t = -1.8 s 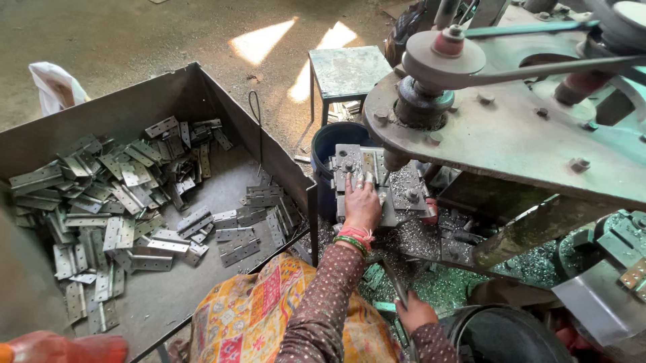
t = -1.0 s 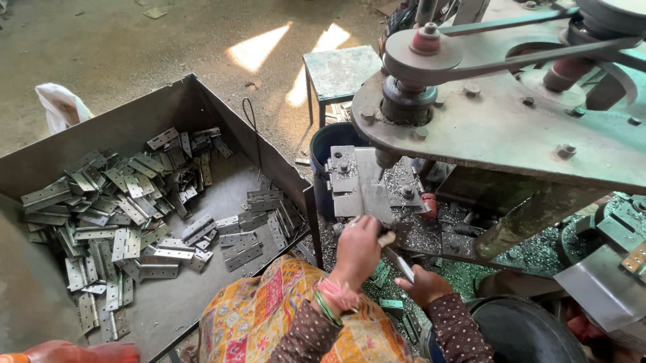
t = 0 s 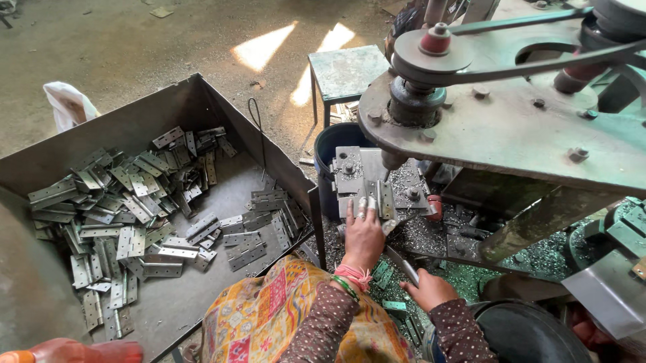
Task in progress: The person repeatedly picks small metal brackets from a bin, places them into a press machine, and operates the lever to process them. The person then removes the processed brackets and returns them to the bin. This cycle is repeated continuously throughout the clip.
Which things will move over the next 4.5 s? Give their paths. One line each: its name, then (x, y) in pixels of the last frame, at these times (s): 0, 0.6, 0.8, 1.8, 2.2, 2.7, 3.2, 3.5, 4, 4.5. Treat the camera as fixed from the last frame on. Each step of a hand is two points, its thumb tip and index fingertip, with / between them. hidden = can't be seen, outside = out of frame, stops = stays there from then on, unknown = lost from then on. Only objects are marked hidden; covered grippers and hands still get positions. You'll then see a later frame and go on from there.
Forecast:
metal press lever handle: (407, 269) (402, 284) (405, 273) (406, 278) (406, 287) (413, 275) stops
steel hinge bracket: (378, 200) (376, 191) (375, 190) (371, 175) (373, 170) stops
steel hinge bracket: (247, 256) (247, 256) (247, 256) (247, 256) (247, 256) (245, 254) (250, 255) (275, 232) (333, 177) (381, 209)
left hand: (376, 225)/(372, 212) (376, 222)/(373, 214) (376, 220)/(373, 212) (378, 207)/(372, 205) (379, 212)/(374, 205) (243, 253)/(222, 240) (245, 250)/(247, 248) (287, 208)/(290, 207) (338, 200)/(339, 192) (389, 232)/(380, 212)
right hand: (400, 284)/(419, 283) (399, 301)/(411, 300) (402, 293)/(418, 292) (402, 295)/(418, 294) (399, 301)/(414, 298) (409, 291)/(424, 292) (407, 287)/(427, 287) (406, 285)/(427, 288) (404, 283)/(423, 284) (402, 284)/(421, 283)

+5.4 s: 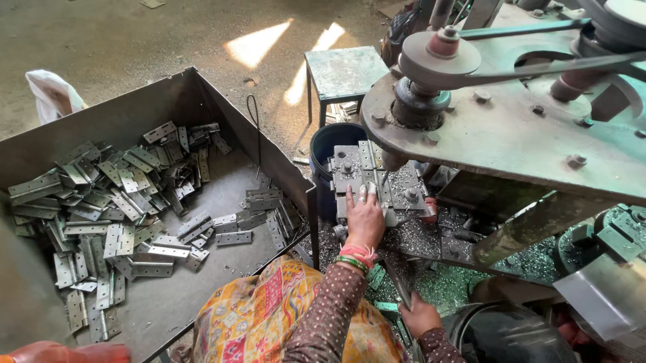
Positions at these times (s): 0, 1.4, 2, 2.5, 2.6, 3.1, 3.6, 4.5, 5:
metal press lever handle: (402, 285) (407, 271) (410, 271) (409, 274) (407, 271) (402, 286) (401, 286) (406, 271) (405, 276)
steel hinge bracket: (378, 189) (378, 187) (391, 197) (368, 205) (378, 209) (381, 193) (378, 191) (378, 182) (375, 177)
left hand: (376, 207)/(374, 198) (384, 217)/(376, 213) (392, 207)/(387, 199) (375, 220)/(351, 200) (385, 235)/(366, 210) (385, 212)/(374, 198) (383, 211)/(373, 203) (380, 212)/(376, 202) (377, 209)/(373, 198)
right hand: (398, 299)/(410, 294) (402, 287)/(418, 288) (403, 283)/(418, 285) (401, 284)/(418, 286) (400, 284)/(418, 285) (399, 297)/(411, 297) stops

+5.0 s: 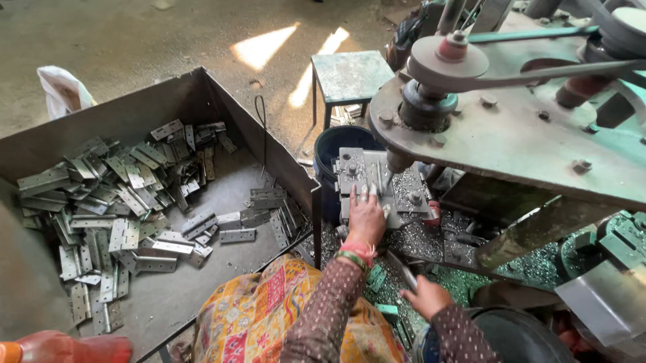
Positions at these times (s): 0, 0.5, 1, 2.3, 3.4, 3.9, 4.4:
metal press lever handle: (406, 274) (411, 282) (424, 269) (412, 276) (411, 269) (408, 272) (405, 280)
steel hinge bracket: (237, 235) (237, 235) (236, 231) (355, 193) (385, 198) (383, 192) (385, 189)
left hand: (379, 206)/(376, 195) (354, 219)/(352, 208) (244, 233)/(244, 224) (369, 208)/(356, 182) (392, 215)/(379, 205) (386, 211)/(377, 200) (381, 214)/(375, 202)
right hand: (401, 292)/(417, 291) (404, 295)/(418, 291) (415, 284)/(431, 285) (403, 284)/(421, 284) (403, 283)/(423, 281) (404, 287)/(419, 286) (403, 300)/(414, 300)

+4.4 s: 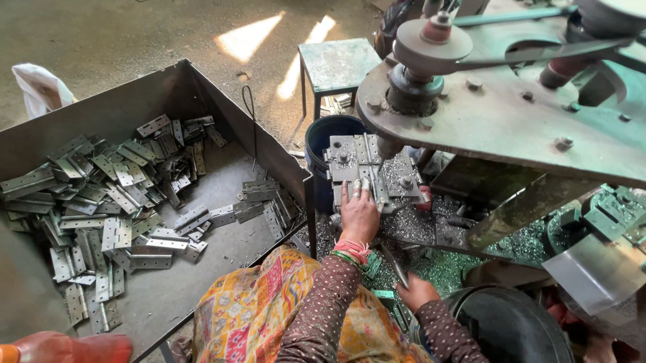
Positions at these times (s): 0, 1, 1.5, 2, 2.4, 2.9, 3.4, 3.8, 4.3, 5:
metal press lever handle: (398, 271) (400, 275) (401, 275) (399, 252) (400, 256) (400, 257) (400, 261) (399, 275) (405, 253) (405, 258)
steel hinge bracket: (373, 183) (371, 171) (372, 166) (370, 169) (369, 169) (368, 168) (367, 161) (367, 161) (387, 207) (363, 187)
left hand: (370, 207)/(365, 196) (368, 195)/(364, 194) (371, 199)/(366, 193) (375, 200)/(368, 198) (376, 200)/(370, 198) (375, 199)/(368, 194) (372, 197)/(368, 195) (373, 194)/(369, 192) (384, 220)/(383, 211) (360, 198)/(345, 182)
right hand: (396, 291)/(407, 290) (397, 284)/(411, 284) (398, 283)/(409, 283) (395, 270)/(413, 265) (396, 273)/(416, 268) (396, 274)/(413, 270) (398, 282)/(411, 281) (394, 285)/(407, 283) (401, 266)/(417, 266) (398, 270)/(414, 271)

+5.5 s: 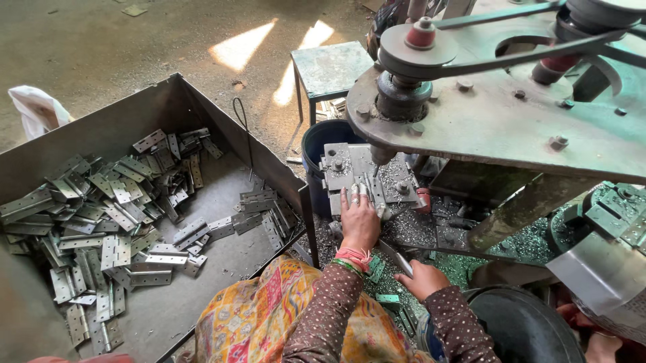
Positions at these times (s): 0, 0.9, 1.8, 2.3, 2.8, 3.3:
metal press lever handle: (402, 263) (397, 278) (398, 280) (408, 264) (419, 269) (405, 267)
steel hinge bracket: (370, 193) (365, 181) (357, 163) (362, 166) stops
steel hinge bracket: (247, 221) (247, 221) (247, 221) (247, 221) (246, 216) (241, 236)
left hand: (371, 210)/(364, 197) (365, 203)/(361, 192) (369, 195)/(363, 188) (269, 211)/(257, 197) (250, 216)/(247, 203) (237, 243)/(232, 235)
right hand: (396, 276)/(412, 275) (392, 290)/(406, 289) (395, 291)/(408, 285) (405, 281)/(423, 282) (413, 285)/(428, 280) (400, 281)/(419, 280)

